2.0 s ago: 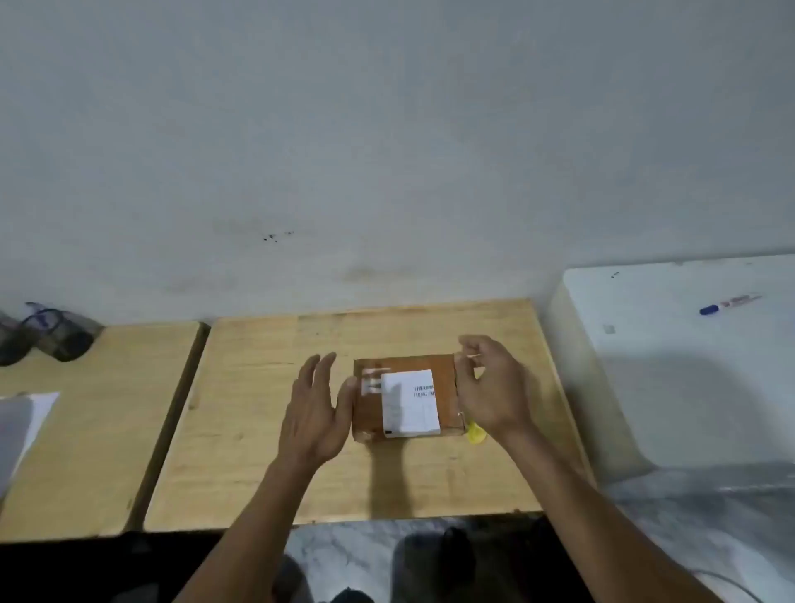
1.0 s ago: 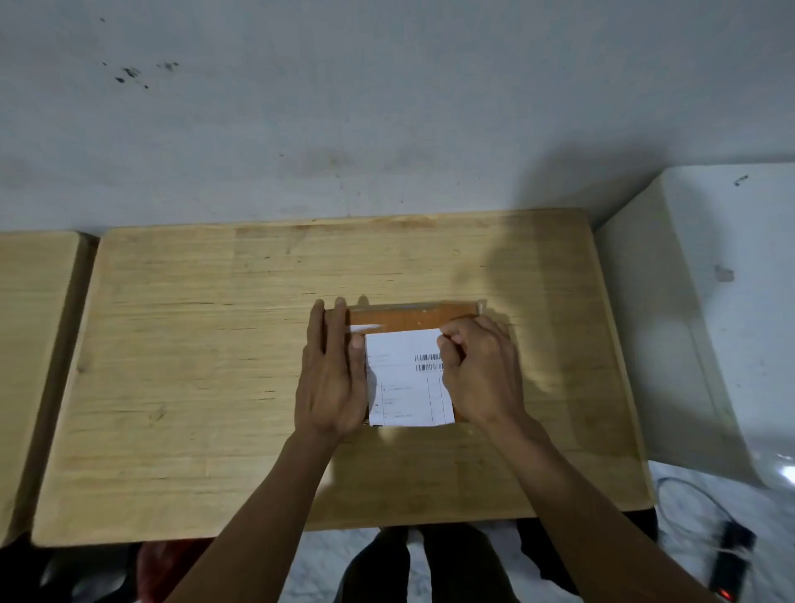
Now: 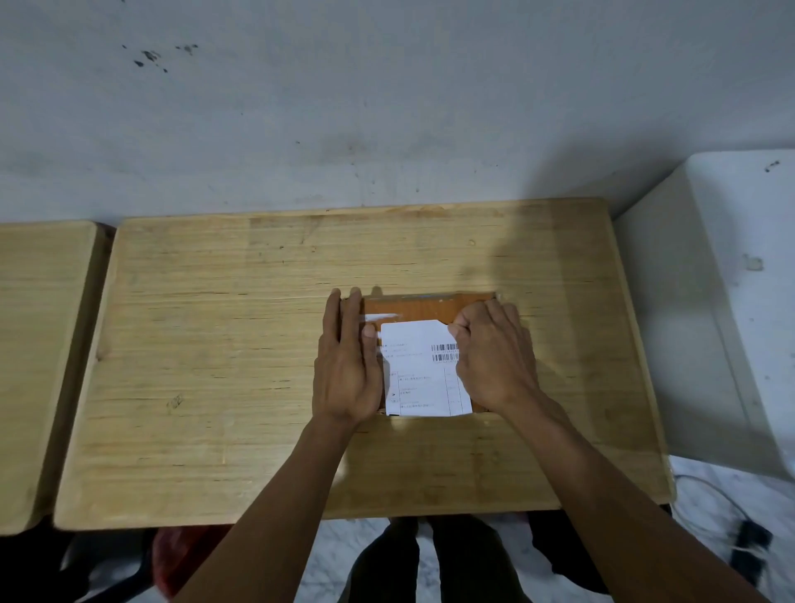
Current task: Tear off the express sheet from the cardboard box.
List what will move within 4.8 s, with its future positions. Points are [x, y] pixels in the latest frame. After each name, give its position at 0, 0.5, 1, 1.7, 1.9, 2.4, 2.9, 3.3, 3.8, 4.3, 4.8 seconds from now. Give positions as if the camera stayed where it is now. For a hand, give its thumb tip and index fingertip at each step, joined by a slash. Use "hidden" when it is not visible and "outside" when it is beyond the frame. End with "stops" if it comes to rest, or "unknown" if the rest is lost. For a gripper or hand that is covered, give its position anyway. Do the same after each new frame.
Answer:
white express sheet: [425, 368] [423, 368] [424, 369] [428, 379] [426, 372] [427, 376] [429, 378] [435, 393] [432, 422] [436, 427] [448, 428]
right hand: [464, 336]/[459, 334] [446, 332]/[450, 325] [444, 335]/[448, 340] [452, 350]/[454, 353] [440, 347]/[453, 339] [426, 347]/[430, 349] [432, 356]/[432, 352] [451, 389]/[453, 390] [453, 449]/[455, 426] [466, 440]/[468, 439] [466, 451]/[488, 440]

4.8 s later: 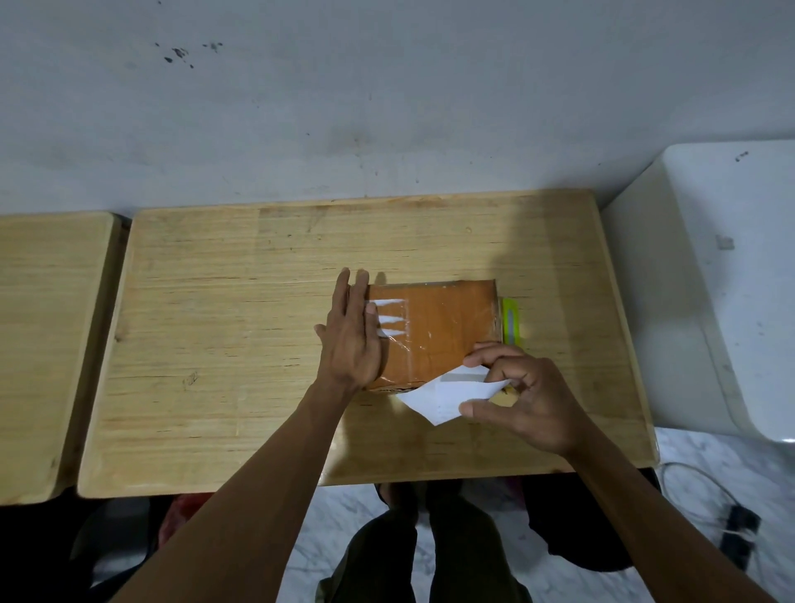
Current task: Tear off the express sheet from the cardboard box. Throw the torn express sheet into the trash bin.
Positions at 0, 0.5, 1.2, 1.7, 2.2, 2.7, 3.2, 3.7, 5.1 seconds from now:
white express sheet: [448, 394] [448, 394] [441, 396] [446, 401] [469, 411] [524, 428] [515, 346] [550, 345] [483, 379]
left hand: [369, 303]/[361, 272] [393, 374]/[382, 296] [388, 395]/[384, 294] [386, 390]/[385, 296] [384, 390]/[384, 295] [387, 392]/[383, 294] [430, 394]/[405, 268] [499, 349]/[503, 343] [471, 275]/[480, 313]
right hand: [465, 410]/[485, 402] [461, 417]/[474, 389] [462, 406]/[481, 402] [470, 422]/[500, 418] [483, 435]/[503, 433] [539, 433]/[558, 437] [586, 359]/[563, 356] [583, 329]/[541, 329] [521, 261]/[503, 275]

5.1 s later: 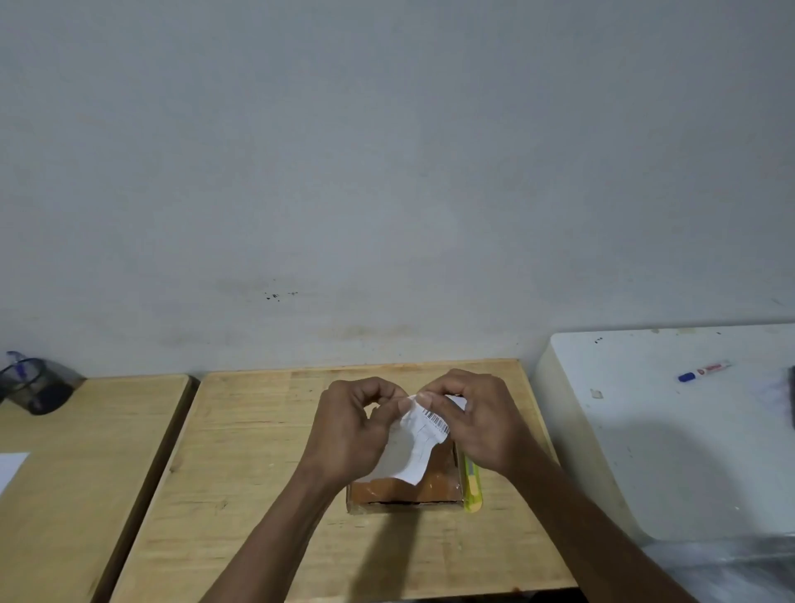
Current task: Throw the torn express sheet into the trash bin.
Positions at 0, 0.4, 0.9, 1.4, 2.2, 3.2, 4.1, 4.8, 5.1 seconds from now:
white express sheet: [410, 441] [366, 388] [397, 388] [400, 400] [417, 409] [442, 446] outside outside outside
left hand: [404, 398]/[406, 412] [340, 360]/[342, 361] [373, 370]/[377, 373] [379, 367]/[389, 366] [401, 384]/[396, 388] [422, 424]/[418, 427] outside outside outside
right hand: [421, 392]/[416, 398] [505, 343]/[499, 337] [418, 376]/[423, 376] [416, 376]/[413, 363] [416, 377]/[416, 384] [540, 448]/[550, 441] outside outside outside

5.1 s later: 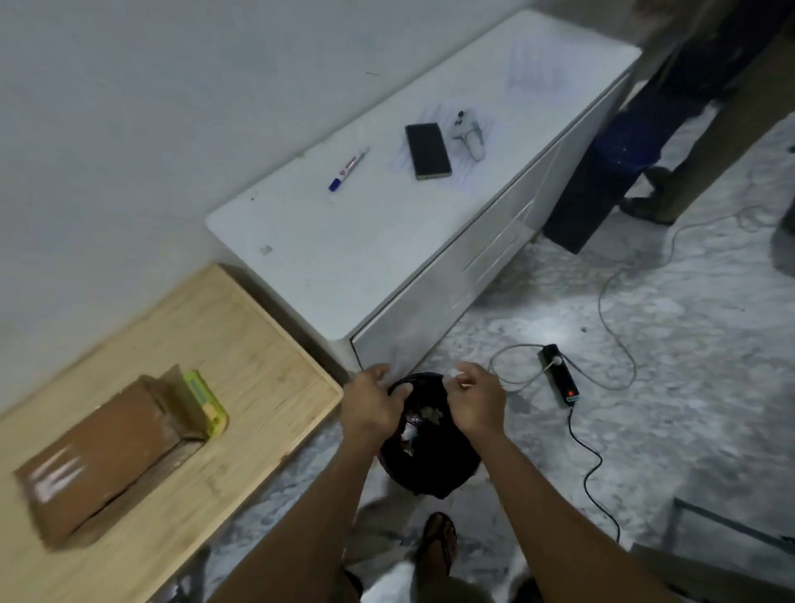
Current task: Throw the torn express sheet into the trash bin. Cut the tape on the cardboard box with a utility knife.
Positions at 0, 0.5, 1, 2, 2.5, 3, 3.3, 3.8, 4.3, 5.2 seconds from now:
yellow-green utility knife: [206, 403] [206, 403] [206, 403] [202, 378] [175, 392] [171, 400] [144, 399] [135, 398] [131, 399] [146, 418]
left hand: [408, 382]/[387, 369] [191, 427]/[173, 411] [77, 491]/[30, 457] [122, 484]/[79, 408] [125, 480]/[84, 415] [125, 477]/[81, 416] stops
right hand: [451, 381]/[456, 380] [254, 375]/[252, 357] [179, 397]/[181, 392] [199, 394]/[200, 378] [170, 400]/[174, 396] [164, 414]/[170, 403] [146, 411]/[141, 375] [138, 410]/[132, 371] [137, 413]/[131, 374] [158, 435]/[138, 399]

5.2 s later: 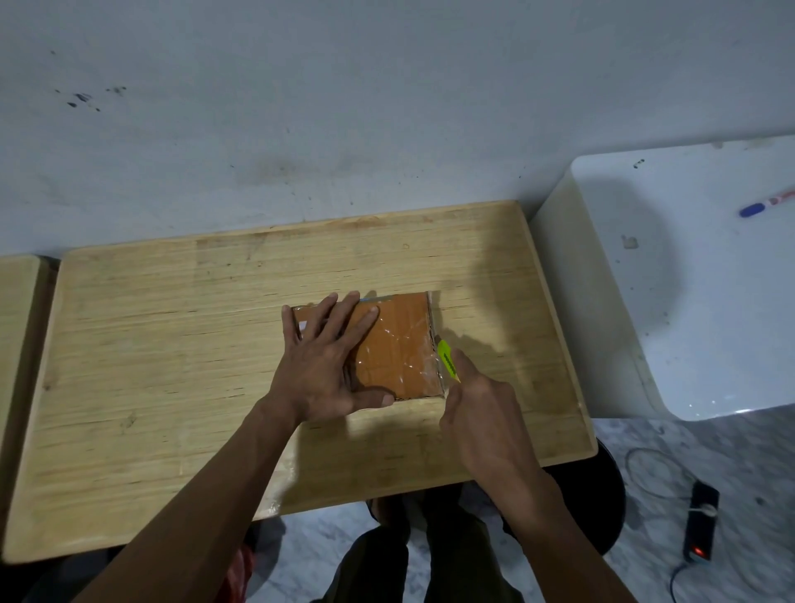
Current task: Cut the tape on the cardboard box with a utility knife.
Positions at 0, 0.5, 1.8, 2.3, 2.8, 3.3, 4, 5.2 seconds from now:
brown cardboard box: [369, 349] [369, 349] [369, 349] [369, 349] [369, 349] [369, 349] [367, 354] [363, 382]
yellow-green utility knife: [448, 363] [447, 372] [445, 372] [448, 385] [449, 407] [455, 435] [448, 323] [426, 331]
left hand: [394, 398]/[375, 304] [394, 397]/[374, 305] [394, 400]/[375, 307] [394, 400]/[375, 307] [393, 399]/[375, 307] [391, 403]/[376, 309] [393, 402]/[375, 306] [320, 371]/[288, 361]
right hand: [456, 393]/[450, 336] [457, 401]/[448, 346] [456, 405]/[451, 349] [452, 412]/[451, 360] [453, 432]/[456, 381] [460, 460]/[468, 405] [439, 335]/[449, 335] [406, 362]/[428, 373]

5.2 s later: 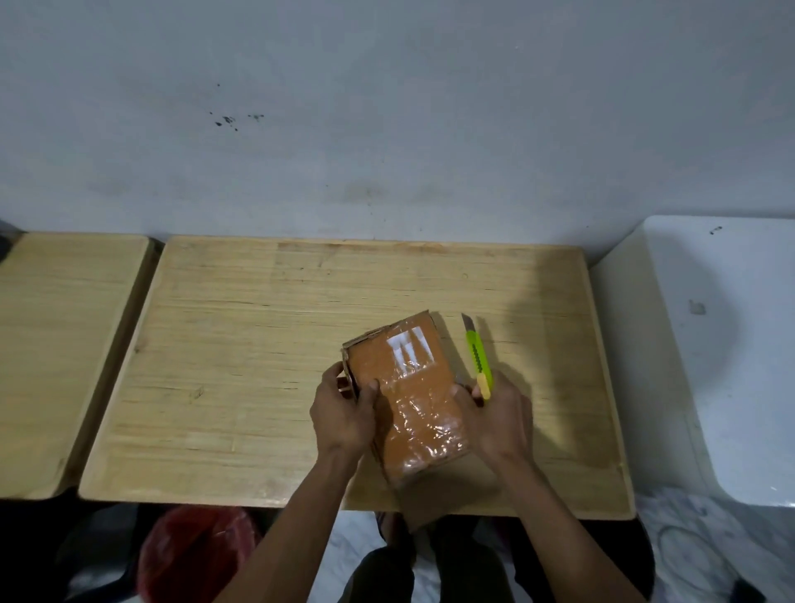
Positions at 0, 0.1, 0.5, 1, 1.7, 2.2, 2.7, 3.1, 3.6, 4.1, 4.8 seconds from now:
yellow-green utility knife: [478, 361] [476, 373] [461, 365] [425, 327] [409, 323] [438, 325] [448, 327] [467, 330] [474, 330] [454, 327] [497, 334]
left hand: [373, 380]/[344, 366] [377, 377]/[352, 361] [390, 357]/[346, 315] [391, 349]/[367, 307] [392, 348]/[366, 307] [386, 346]/[365, 308] [386, 348]/[367, 309] [386, 348]/[368, 308] [394, 353]/[367, 307] stops
right hand: [455, 387]/[475, 401] [452, 400]/[469, 414] [450, 374]/[453, 388] [440, 334]/[441, 330] [424, 330]/[424, 319] [450, 330]/[446, 319] [463, 333]/[466, 328] [480, 331]/[479, 322] [486, 332]/[482, 324] [468, 329]/[469, 325] [507, 338]/[505, 333]

